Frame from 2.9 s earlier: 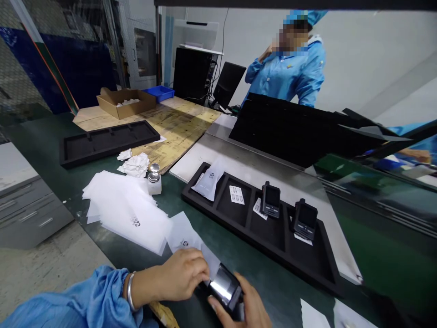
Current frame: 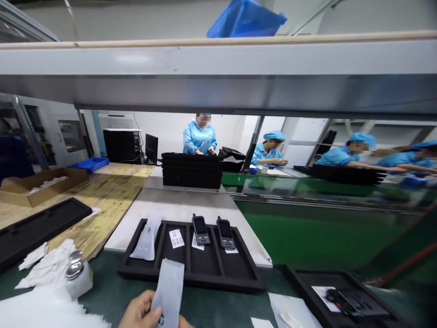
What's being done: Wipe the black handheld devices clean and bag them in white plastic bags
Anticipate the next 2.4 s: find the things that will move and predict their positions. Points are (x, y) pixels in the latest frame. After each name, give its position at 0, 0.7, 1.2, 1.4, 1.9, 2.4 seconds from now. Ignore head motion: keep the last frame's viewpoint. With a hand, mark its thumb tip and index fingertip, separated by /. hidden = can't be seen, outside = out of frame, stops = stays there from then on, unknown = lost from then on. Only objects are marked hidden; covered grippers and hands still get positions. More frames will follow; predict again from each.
white plastic bag: (168, 294) (177, 237) stops
left hand: (160, 310)/(165, 308) (185, 228)/(181, 221) outside outside outside outside

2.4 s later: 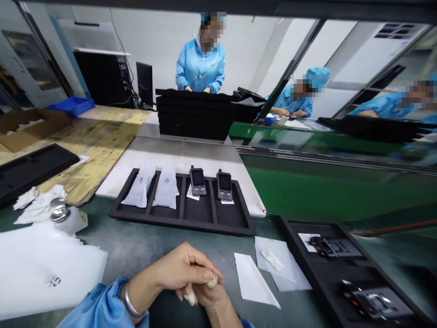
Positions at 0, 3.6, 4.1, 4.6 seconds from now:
left hand: (218, 277)/(222, 279) (208, 282)/(221, 286) (208, 281)/(221, 285) (207, 278)/(219, 283)

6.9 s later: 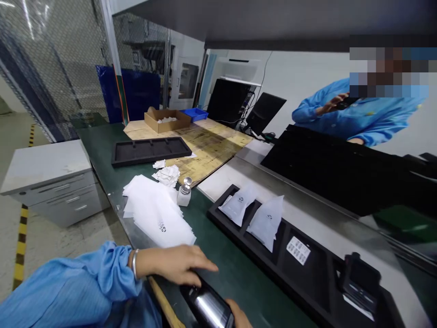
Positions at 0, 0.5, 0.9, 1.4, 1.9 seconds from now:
black handheld device: hidden hidden hidden (239, 311) (256, 327)
white plastic bag: (160, 221) (166, 228) (171, 239) (207, 259) (224, 276)
left hand: (199, 283)/(214, 269) (187, 245)/(184, 247) (194, 256)/(192, 261) (213, 287)/(214, 294) outside/(247, 305)

